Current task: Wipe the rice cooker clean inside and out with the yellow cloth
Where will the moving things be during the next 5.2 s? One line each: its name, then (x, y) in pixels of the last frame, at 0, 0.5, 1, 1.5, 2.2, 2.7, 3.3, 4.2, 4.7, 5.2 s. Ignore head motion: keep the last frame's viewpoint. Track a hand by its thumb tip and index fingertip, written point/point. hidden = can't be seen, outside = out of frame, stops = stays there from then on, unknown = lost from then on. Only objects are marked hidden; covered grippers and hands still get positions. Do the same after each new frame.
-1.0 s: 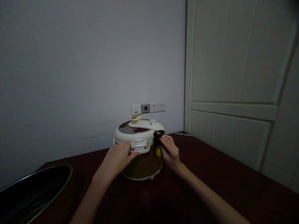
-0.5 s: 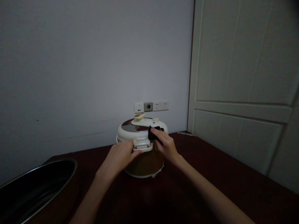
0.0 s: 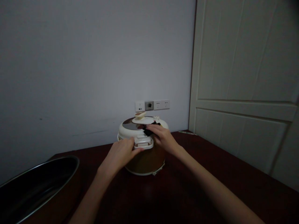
yellow and dark grey cloth: (150, 129) (162, 136) (143, 132) (151, 131) (151, 164) (150, 162) (153, 162) (157, 162) (158, 160) (155, 165)
left hand: (142, 148)/(134, 147) (137, 152)/(131, 153) (136, 155)/(129, 162) (140, 155)/(131, 155) (138, 152)/(130, 154) (138, 151)/(131, 155) (138, 151)/(131, 154) (157, 182)/(156, 180) (151, 183)/(158, 174) (147, 183)/(151, 177)
right hand: (154, 134)/(145, 129) (163, 134)/(155, 130) (135, 135)/(128, 130) (152, 130)/(149, 123) (154, 168)/(147, 165) (153, 164)/(146, 161) (156, 165)/(149, 157) (161, 176)/(152, 172) (158, 176)/(151, 168) (165, 171)/(157, 167)

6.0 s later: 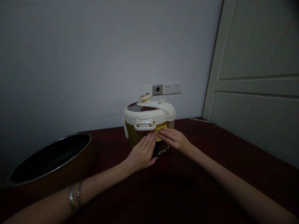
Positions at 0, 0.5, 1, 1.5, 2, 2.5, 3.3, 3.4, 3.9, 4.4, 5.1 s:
yellow and dark grey cloth: (158, 137) (156, 140) (156, 143) (157, 152) (160, 135) (156, 144) (134, 151) (133, 149) (127, 146) (126, 141) (131, 144)
left hand: (157, 157)/(156, 138) (154, 158)/(154, 141) (154, 160)/(155, 142) (152, 168)/(157, 151) (157, 152)/(158, 134) (154, 166)/(155, 158) (109, 108)/(111, 108) (110, 111)/(112, 113) (116, 122)/(119, 125) (116, 119)/(119, 123) (119, 117)/(126, 123)
right hand: (164, 140)/(157, 136) (161, 144)/(154, 139) (164, 146)/(156, 142) (164, 154)/(158, 150) (167, 137)/(160, 131) (165, 146)/(158, 141) (136, 157)/(133, 154) (133, 157)/(132, 156) (130, 152)/(126, 149) (129, 148)/(125, 142) (137, 154)/(131, 147)

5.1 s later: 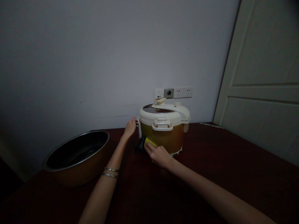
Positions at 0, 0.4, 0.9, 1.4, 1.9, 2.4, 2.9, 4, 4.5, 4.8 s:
yellow and dark grey cloth: (146, 144) (152, 153) (153, 153) (153, 151) (146, 139) (138, 126) (147, 154) (147, 155) (136, 119) (137, 130)
left hand: (134, 117)/(139, 124) (135, 118)/(140, 125) (135, 118)/(141, 124) (136, 118)/(141, 125) (135, 118)/(141, 124) (133, 118)/(138, 125) (131, 117)/(136, 122) (152, 156)/(150, 155) (135, 122)/(135, 118) (139, 137)/(139, 130)
right hand: (152, 153)/(145, 146) (157, 160)/(151, 156) (157, 159)/(152, 157) (159, 157)/(153, 155) (154, 148)/(146, 143) (140, 134)/(137, 131) (156, 164)/(147, 158) (155, 167)/(146, 161) (152, 178)/(141, 170) (152, 178)/(142, 173)

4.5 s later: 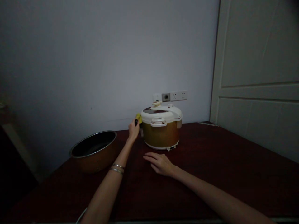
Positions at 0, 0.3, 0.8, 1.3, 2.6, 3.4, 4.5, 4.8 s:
yellow and dark grey cloth: (138, 119) (139, 128) (144, 128) (153, 136) (180, 133) (177, 135) (160, 141) (148, 138)
left hand: (138, 121)/(137, 118) (141, 134)/(141, 128) (149, 134)/(146, 124) (154, 144)/(160, 138) (184, 143)/(185, 138) (175, 145)/(182, 140) (155, 150)/(164, 146) (148, 150)/(152, 143)
right hand: (153, 164)/(143, 158) (152, 164)/(144, 160) (154, 162)/(149, 162) (171, 169)/(169, 171) (183, 172)/(179, 175) stops

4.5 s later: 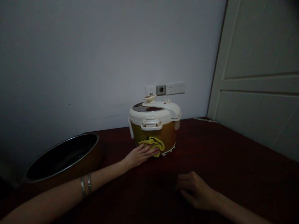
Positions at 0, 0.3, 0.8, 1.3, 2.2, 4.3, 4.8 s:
yellow and dark grey cloth: (153, 145) (139, 141) (150, 142) (132, 130) (141, 144) (145, 125) (147, 126)
left hand: (147, 156)/(157, 153) (138, 157)/(144, 148) (149, 163)/(156, 152) (135, 146)/(138, 135) (132, 119)/(135, 119) unknown
right hand: (182, 190)/(178, 195) (182, 190)/(177, 195) (181, 190)/(177, 196) (178, 188)/(171, 191) (144, 155)/(140, 149) (140, 135)/(139, 133) (146, 129)/(144, 129)

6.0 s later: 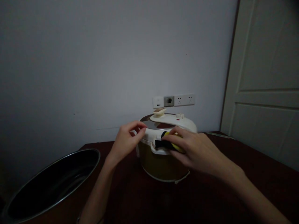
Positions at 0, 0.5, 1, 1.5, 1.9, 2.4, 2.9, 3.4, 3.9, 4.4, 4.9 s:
yellow and dark grey cloth: (169, 141) (170, 141) (161, 139) (157, 140) (160, 140) (175, 141) (154, 142) (169, 145) (166, 144) (157, 142) (158, 141)
left hand: (145, 129)/(147, 129) (152, 146)/(152, 144) (156, 151)/(151, 149) (157, 150)/(150, 150) (157, 151)/(151, 153) (157, 151)/(150, 152) (148, 153)/(152, 154) (157, 152)/(150, 155) stops
right hand: (169, 148)/(162, 140) (168, 145)/(164, 141) (161, 145)/(160, 143) (161, 140)/(155, 142) (163, 142)/(159, 144) (174, 146)/(167, 147) (161, 151)/(146, 151) (180, 152)/(162, 149) (178, 155)/(160, 152) (165, 155)/(153, 153) (169, 149)/(154, 145)

